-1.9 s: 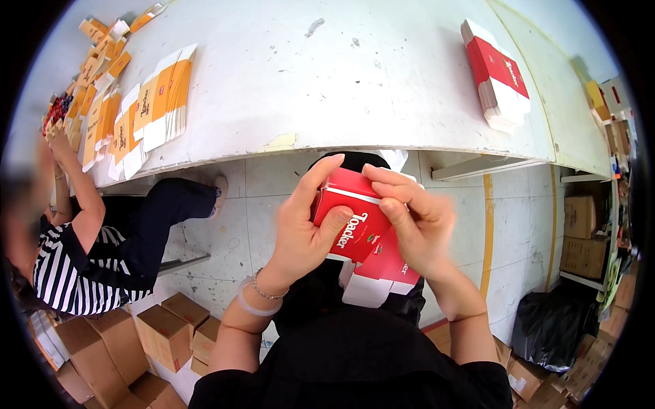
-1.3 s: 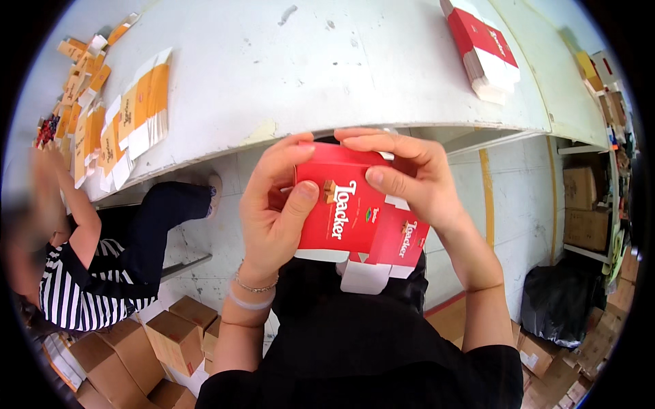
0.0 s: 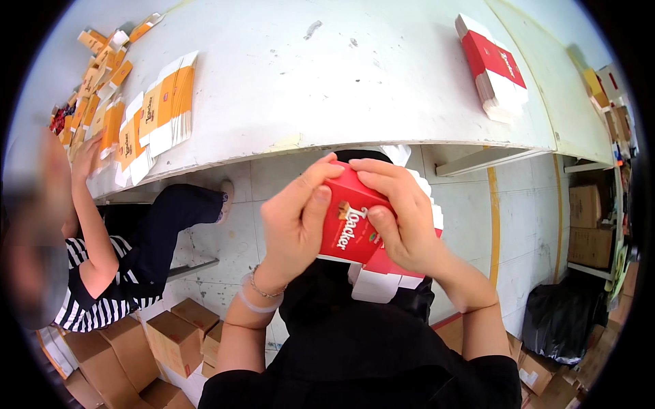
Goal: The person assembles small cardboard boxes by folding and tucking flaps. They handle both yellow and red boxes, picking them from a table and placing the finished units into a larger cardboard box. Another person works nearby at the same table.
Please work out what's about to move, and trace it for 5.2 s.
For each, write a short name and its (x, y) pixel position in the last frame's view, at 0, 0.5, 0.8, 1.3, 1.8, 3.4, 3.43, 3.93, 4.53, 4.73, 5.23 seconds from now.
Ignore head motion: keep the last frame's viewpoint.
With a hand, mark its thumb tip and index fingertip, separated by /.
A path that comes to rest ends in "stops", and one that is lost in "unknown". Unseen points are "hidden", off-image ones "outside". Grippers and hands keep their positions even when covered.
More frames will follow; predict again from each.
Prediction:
red Loacker box: hidden (400, 242) (388, 249) (387, 246) (408, 219) (363, 227) (362, 226) (359, 225) (368, 227) (387, 84) hidden
stack of flat red box blanks: (387, 266) (392, 236) (385, 241) (379, 234) (382, 266) stops
left hand: (325, 184)/(333, 166) (374, 232)/(335, 182) (374, 248)/(354, 206) (373, 267)/(357, 228) (408, 258)/(364, 183) (356, 220)/(351, 181) (356, 220)/(351, 180) (352, 208)/(348, 177) (328, 175)/(340, 167) (296, 156)/(306, 139) (359, 253)/(350, 224)
right hand: (364, 208)/(362, 176) (439, 179)/(443, 156) (416, 234)/(413, 223) (388, 247)/(411, 232) (408, 252)/(438, 205) (391, 218)/(384, 198) (394, 216)/(387, 196) (379, 233)/(364, 203) (378, 174)/(369, 173) (434, 67)/(411, 68) (389, 235)/(404, 228)

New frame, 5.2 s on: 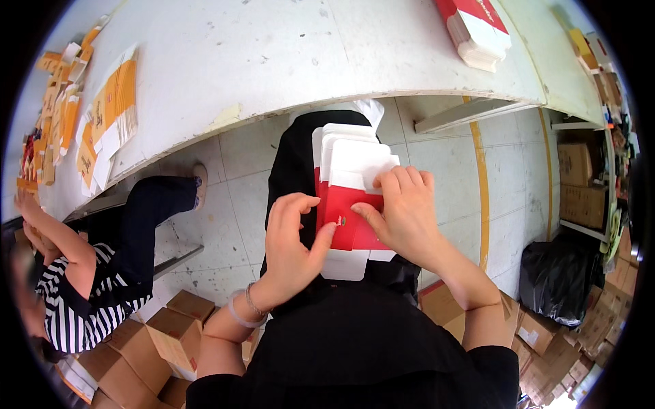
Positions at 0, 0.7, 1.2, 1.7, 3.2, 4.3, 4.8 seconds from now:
red Loacker box: (358, 215) (369, 214) (347, 228) (340, 222) hidden hidden hidden
red Loacker box: hidden hidden hidden hidden (358, 227) (342, 220) (341, 223)
left hand: (329, 229)/(315, 197) (371, 251)/(342, 181) (349, 254)/(341, 182) (348, 230)/(313, 154) (358, 272)/(335, 206) (346, 257)/(305, 169) (303, 212)/(283, 155)
right hand: (363, 205)/(378, 196) (366, 233)/(386, 195) (417, 168)/(367, 169) (362, 225)/(339, 180) (360, 254)/(377, 202) (376, 210)/(357, 180) (361, 177)/(340, 149)

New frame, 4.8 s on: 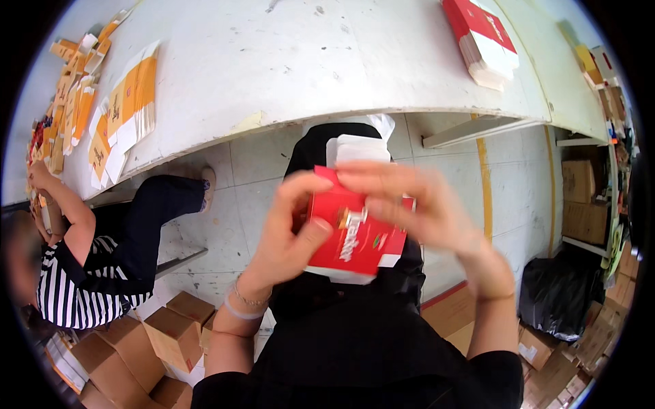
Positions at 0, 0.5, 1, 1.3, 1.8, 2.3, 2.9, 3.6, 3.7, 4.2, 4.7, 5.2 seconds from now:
red Loacker box: hidden (363, 222) (371, 215) (369, 217) (361, 235) (345, 229) (339, 225) hidden hidden hidden hidden hidden
red Loacker box: hidden hidden hidden hidden hidden hidden hidden (362, 227) (358, 226) (349, 207) (357, 192) (358, 209)
left hand: (316, 215)/(300, 160) (287, 206)/(281, 180) (366, 253)/(324, 163) (362, 260)/(307, 158) (356, 263)/(342, 212) (344, 257)/(317, 180) (316, 219)/(310, 171) (358, 241)/(325, 186) (381, 262)/(328, 178) (322, 207)/(269, 142) (358, 214)/(307, 136) (363, 238)/(328, 182)
right hand: (372, 185)/(353, 157) (373, 210)/(390, 196) (360, 262)/(391, 224) (377, 258)/(425, 182) (459, 185)/(424, 142) (380, 218)/(366, 192) (368, 206)/(345, 179) (369, 229)/(386, 219) (363, 242)/(383, 234) (393, 208)/(417, 158) (393, 197)/(413, 130) (373, 215)/(376, 176)

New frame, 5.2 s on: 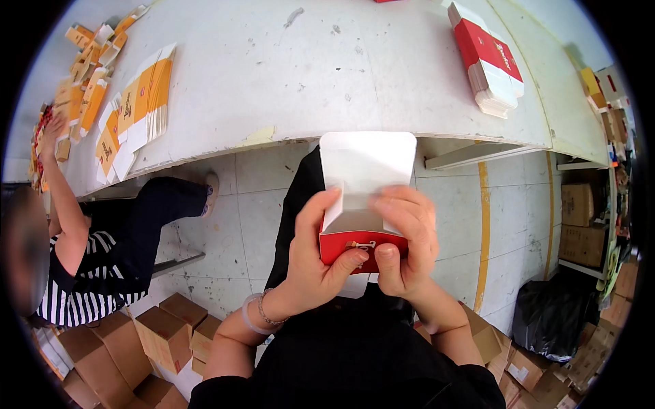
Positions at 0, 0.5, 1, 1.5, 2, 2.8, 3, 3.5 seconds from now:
red Loacker box: (363, 230) (357, 241) (344, 233) (316, 14) outside outside outside hidden
red Loacker box: outside outside outside outside outside (411, 88) (378, 80) hidden
stack of flat red box blanks: (353, 284) (353, 284) (353, 284) (353, 284) (353, 284) (353, 284) (353, 284) (359, 212)
left hand: (366, 257)/(336, 202) (357, 274)/(339, 216) (358, 255)/(319, 174) (331, 13)/outside outside (378, 70)/(377, 36) (311, 57)/(311, 30) (355, 245)/(321, 192)
right hand: (377, 236)/(382, 200) (431, 185)/(385, 177) (369, 236)/(356, 199) outside outside (454, 107)/(415, 27) (426, 98)/(393, 23) (352, 199)/(364, 181)

